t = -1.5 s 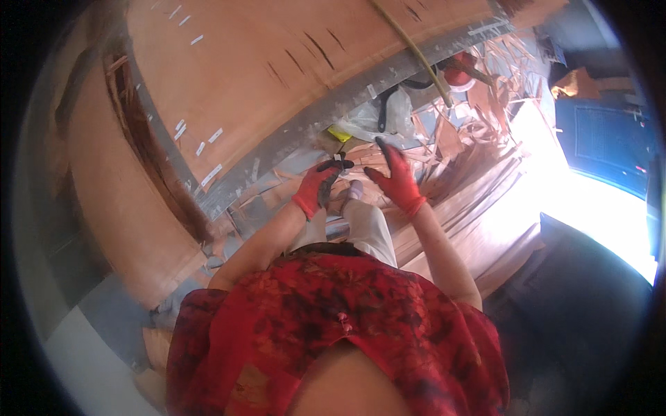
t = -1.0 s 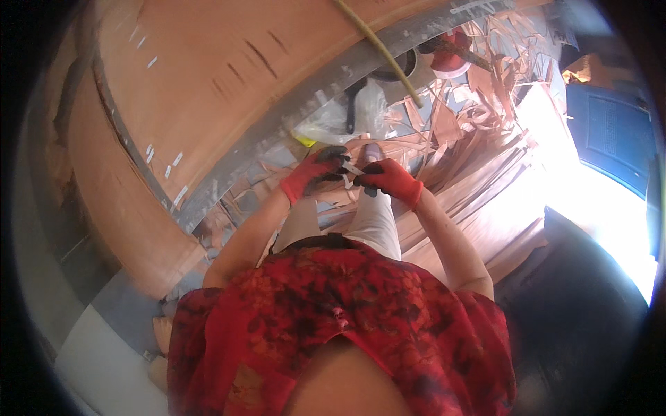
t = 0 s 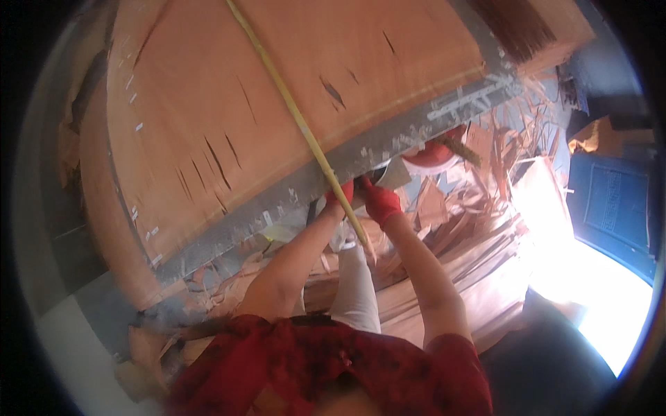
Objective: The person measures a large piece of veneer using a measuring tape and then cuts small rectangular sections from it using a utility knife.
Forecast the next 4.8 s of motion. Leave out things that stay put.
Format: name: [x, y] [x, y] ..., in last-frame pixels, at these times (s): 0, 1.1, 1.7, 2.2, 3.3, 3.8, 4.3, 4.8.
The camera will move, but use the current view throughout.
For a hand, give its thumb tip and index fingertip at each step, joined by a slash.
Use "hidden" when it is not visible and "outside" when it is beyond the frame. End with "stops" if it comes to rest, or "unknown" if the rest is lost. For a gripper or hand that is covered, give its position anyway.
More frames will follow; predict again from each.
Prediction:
white paper tape strip: hidden [376, 162] [378, 160] [379, 159] [239, 268] [170, 284] [119, 295] [82, 216]
left hand: [354, 167]/[351, 158] [349, 172]/[344, 161] [352, 175]/[340, 156] [349, 173]/[344, 153] [210, 299]/[207, 297] [160, 320]/[158, 313] [114, 301]/[108, 296] [85, 228]/[83, 215]
right hand: [371, 193]/[365, 177] [360, 189]/[364, 182] [369, 192]/[357, 171] [366, 191]/[356, 172] [376, 196]/[377, 181] [168, 316]/[154, 298] [125, 298]/[127, 291] [83, 224]/[84, 220]

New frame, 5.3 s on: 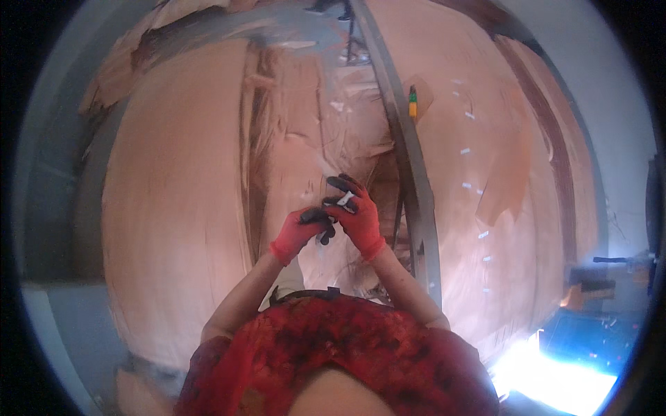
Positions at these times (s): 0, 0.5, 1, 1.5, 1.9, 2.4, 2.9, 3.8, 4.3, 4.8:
white paper tape strip: [344, 200] [374, 107] [389, 92] [408, 81] [408, 85] [409, 87] [393, 81] [420, 91] [418, 103] [418, 103]
left hand: [325, 224]/[330, 220] [359, 115]/[367, 113] [376, 87]/[377, 92] [397, 81]/[398, 86] [402, 84]/[401, 89] [403, 86]/[401, 91] [389, 79]/[386, 81] [412, 90]/[412, 90] [408, 101]/[414, 96] [408, 101]/[414, 97]
right hand: [328, 211]/[327, 201] [362, 107]/[370, 102] [396, 82]/[401, 81] [417, 80]/[420, 79] [417, 86]/[422, 86] [431, 86]/[438, 80] [409, 93]/[409, 86] [423, 110]/[439, 103] [424, 109]/[440, 102] [435, 116]/[448, 109]

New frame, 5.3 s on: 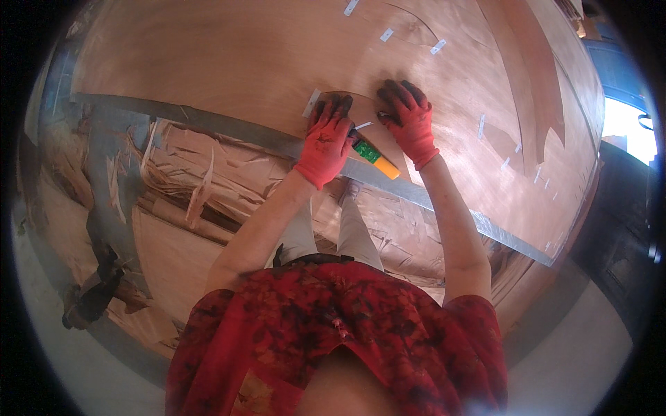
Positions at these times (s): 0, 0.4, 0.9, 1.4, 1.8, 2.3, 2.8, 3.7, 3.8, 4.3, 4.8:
white paper tape strip: [362, 126] [362, 125] [362, 124] [323, 148] [326, 146] [327, 115] [325, 127] [373, 116] [331, 165] [361, 129] [394, 167]
left hand: [351, 137]/[348, 124] [352, 136]/[348, 123] [351, 135]/[350, 122] [343, 111]/[346, 110] [354, 97]/[356, 102] [310, 128]/[304, 125] [313, 144]/[313, 143] [363, 125]/[364, 129] [385, 119]/[382, 126] [352, 129]/[342, 126] [384, 175]/[382, 177]
right hand: [383, 116]/[382, 90] [382, 114]/[381, 90] [380, 114]/[381, 89] [375, 113]/[388, 78] [374, 114]/[359, 91] [375, 116]/[352, 106] [352, 145]/[338, 125] [411, 137]/[431, 106] [409, 136]/[424, 106] [384, 142]/[376, 121] [451, 187]/[452, 167]

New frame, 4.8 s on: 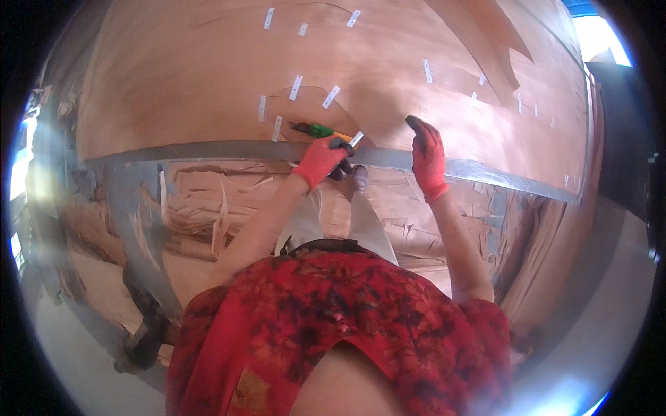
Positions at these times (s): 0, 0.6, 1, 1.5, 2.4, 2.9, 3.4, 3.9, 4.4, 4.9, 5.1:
white paper tape strip: [356, 139] [352, 150] [245, 162] [217, 157] [220, 142] [210, 85] [213, 92] [205, 96] [239, 45] [241, 54] [245, 50]
green and yellow utility knife: [321, 131] [321, 131] [319, 137] [326, 130] [411, 132] [413, 107] [413, 108] [438, 80] outside outside outside
large veneer sheet: [323, 57] [323, 57] [323, 57] [323, 57] [323, 57] [298, 15] [300, 20] [294, 2] outside [315, 7] outside
long veneer offcut strip: [484, 31] [484, 31] [484, 31] [484, 31] [484, 31] [484, 31] [484, 31] [484, 31] outside outside outside
left hand: [349, 150]/[349, 152] [341, 161]/[339, 158] [246, 176]/[249, 174] [221, 172]/[224, 173] [222, 158]/[225, 156] [212, 99]/[207, 88] [213, 104]/[209, 93] [209, 107]/[205, 95] [238, 56]/[234, 44] [239, 66]/[236, 54] [242, 65]/[237, 53]
right hand: [417, 139]/[408, 119] [373, 157]/[360, 142] [359, 150]/[349, 130] [348, 139]/[339, 114] [398, 130]/[408, 135] [414, 121]/[413, 95] [414, 129]/[412, 101] [438, 97]/[436, 79] outside outside outside

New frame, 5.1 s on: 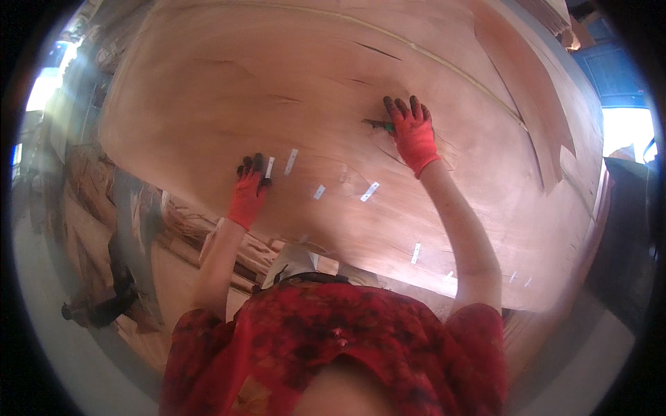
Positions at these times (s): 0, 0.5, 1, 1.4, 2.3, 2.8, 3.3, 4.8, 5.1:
white paper tape strip: [270, 167] [255, 169] [259, 177] [266, 178] [255, 210] [235, 190] [221, 176] [234, 155] [233, 153]
green and yellow utility knife: [386, 127] [348, 196] [385, 157] [408, 101] [289, 228] [217, 204] [388, 112] [399, 109] [410, 101]
large veneer sheet: [338, 130] [327, 140] [329, 138] stops
left hand: [264, 185]/[262, 168] [256, 186]/[257, 177] [255, 190]/[255, 181] [261, 197]/[267, 190] [249, 159]/[257, 149] [290, 127]/[296, 118] [253, 94]/[260, 89] [292, 103]/[289, 72] [288, 98]/[285, 72]
right hand: [394, 124]/[389, 98] [361, 190]/[352, 170] [392, 162]/[384, 145] [413, 102]/[411, 88] [286, 240]/[276, 222] [228, 197]/[212, 184] [394, 114]/[392, 91] [406, 112]/[398, 92] [418, 104]/[408, 88]

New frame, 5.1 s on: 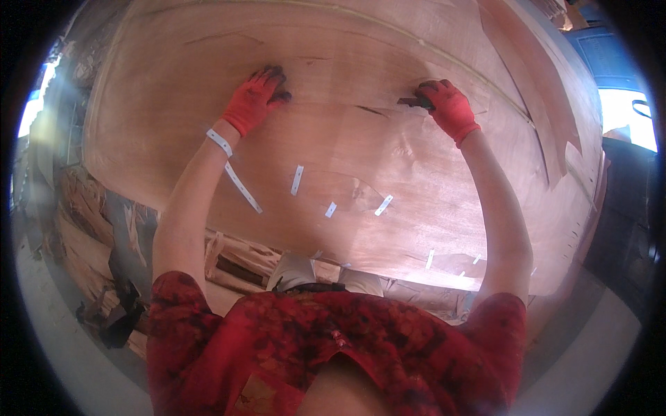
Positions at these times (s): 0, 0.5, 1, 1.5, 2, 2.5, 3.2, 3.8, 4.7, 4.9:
white paper tape strip: [229, 168] [225, 184] [199, 224] [197, 170] [245, 173] [264, 167] [272, 164] [272, 166] [283, 161] [282, 162]
green and yellow utility knife: [419, 102] [419, 147] [425, 226] [457, 138] [450, 117] [464, 109] [345, 98] [323, 83] [380, 124] [396, 122]
left hand: [284, 102]/[279, 74] [273, 134]/[273, 107] [261, 169]/[266, 148] [261, 91]/[268, 73] [314, 118]/[298, 83] [330, 112]/[316, 78] [317, 101]/[309, 74] [320, 99]/[312, 73] [336, 96]/[308, 76] [336, 96]/[308, 74]
right hand: [427, 105]/[417, 87] [432, 149]/[425, 130] [436, 219]/[429, 204] [456, 146]/[453, 133] [451, 121]/[451, 114] [455, 119]/[459, 101] [336, 100]/[343, 93] [325, 97]/[326, 77] [396, 135]/[373, 116] [415, 129]/[392, 121]

